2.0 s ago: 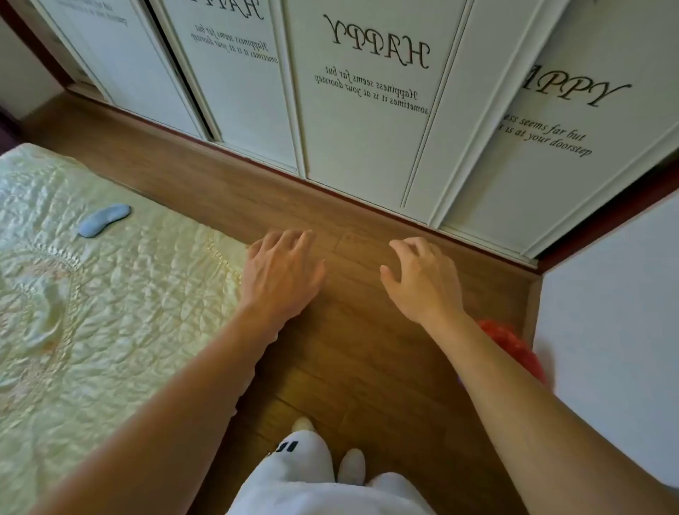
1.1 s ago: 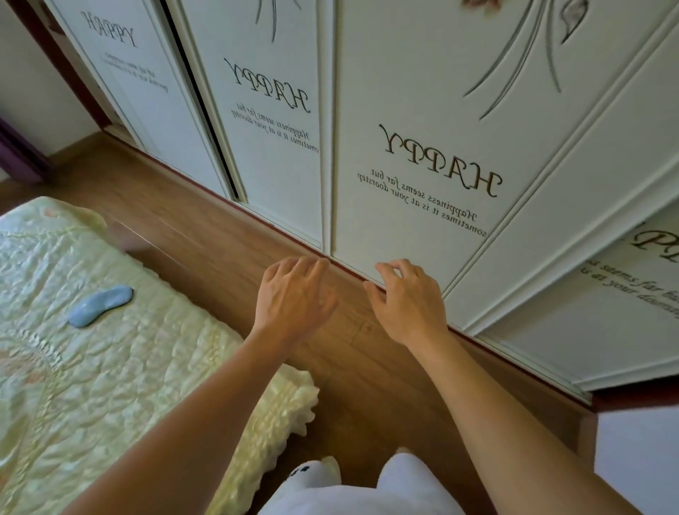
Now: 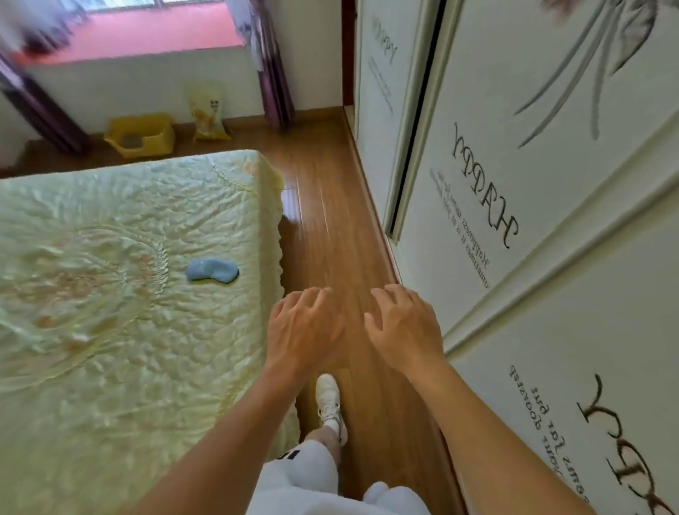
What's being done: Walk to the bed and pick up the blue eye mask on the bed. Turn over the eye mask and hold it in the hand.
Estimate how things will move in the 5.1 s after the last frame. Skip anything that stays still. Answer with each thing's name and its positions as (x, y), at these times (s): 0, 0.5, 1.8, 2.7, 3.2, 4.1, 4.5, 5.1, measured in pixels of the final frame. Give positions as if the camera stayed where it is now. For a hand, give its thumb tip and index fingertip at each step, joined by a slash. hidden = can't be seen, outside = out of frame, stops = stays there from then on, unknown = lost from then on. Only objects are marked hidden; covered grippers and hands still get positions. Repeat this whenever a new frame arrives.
blue eye mask with black backing: (212, 270) (212, 270) (212, 270) (206, 271) (160, 231) (107, 177) (108, 170) (110, 177)
left hand: (340, 317)/(331, 297) (256, 203)/(248, 193) (194, 248)/(183, 250) (213, 286)/(205, 263) (173, 226)/(160, 225) (108, 162)/(116, 172) (110, 165)/(119, 171) (85, 169)/(103, 167)
right hand: (369, 314)/(376, 293) (284, 191)/(287, 179) (206, 221)/(192, 224) (225, 266)/(224, 270) (146, 220)/(152, 223) (85, 169)/(73, 175) (91, 161)/(73, 151) (120, 164)/(104, 174)

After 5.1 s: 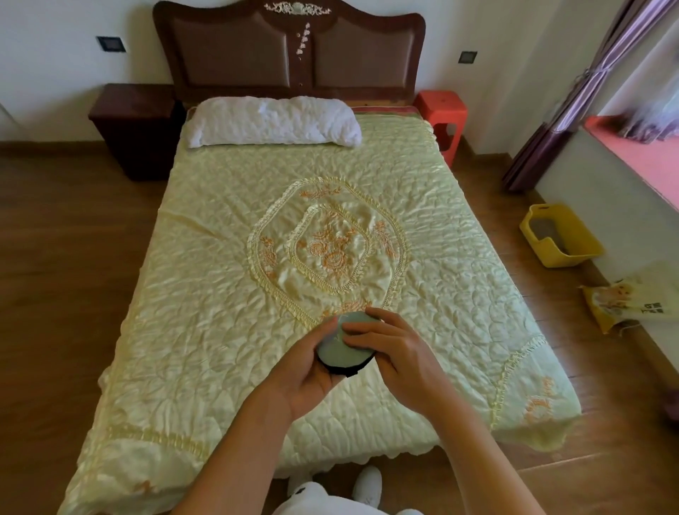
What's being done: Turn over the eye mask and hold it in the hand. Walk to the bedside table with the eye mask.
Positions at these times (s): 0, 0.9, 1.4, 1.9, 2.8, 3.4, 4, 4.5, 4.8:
blue eye mask with black backing: (346, 342) (312, 343) (246, 378) outside outside outside outside outside outside
left hand: (337, 320)/(359, 329) (311, 342)/(312, 336) (243, 376)/(242, 369) outside outside outside outside outside outside
right hand: (374, 346)/(346, 336) (341, 342)/(334, 344) (272, 362)/(267, 369) outside outside outside outside outside outside

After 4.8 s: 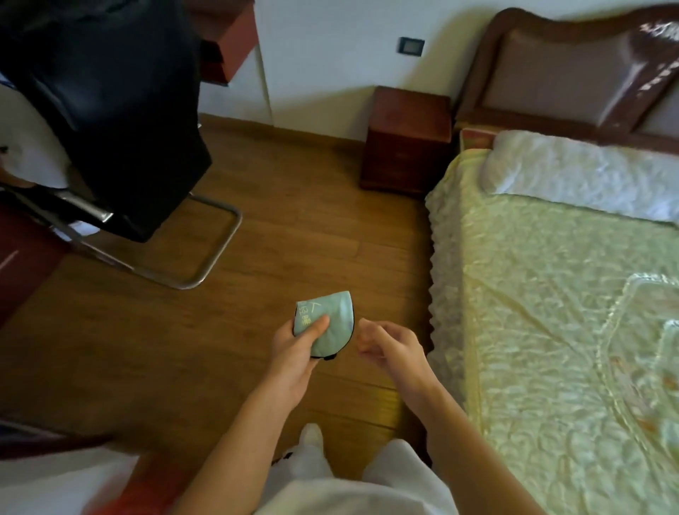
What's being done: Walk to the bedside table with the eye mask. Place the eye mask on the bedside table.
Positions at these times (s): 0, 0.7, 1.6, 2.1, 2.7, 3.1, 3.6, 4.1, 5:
blue eye mask with black backing: (325, 324) (423, 172) (429, 74) (427, 38) (444, 13) (449, 12) (433, 50) (417, 102) (417, 100)
left hand: (329, 322)/(325, 315) (429, 166)/(424, 167) (433, 66)/(426, 74) (430, 31)/(426, 35) (447, 8)/(443, 12) (451, 8)/(448, 11) (435, 47)/(431, 49) (417, 102)/(416, 100) (422, 112)/(418, 103)
right hand: (360, 323)/(356, 329) (449, 167)/(436, 183) (455, 63)/(452, 70) (448, 36)/(444, 44) (460, 9)/(457, 16) (460, 11)/(455, 20) (444, 45)/(441, 55) (430, 112)/(428, 113) (424, 127)/(429, 123)

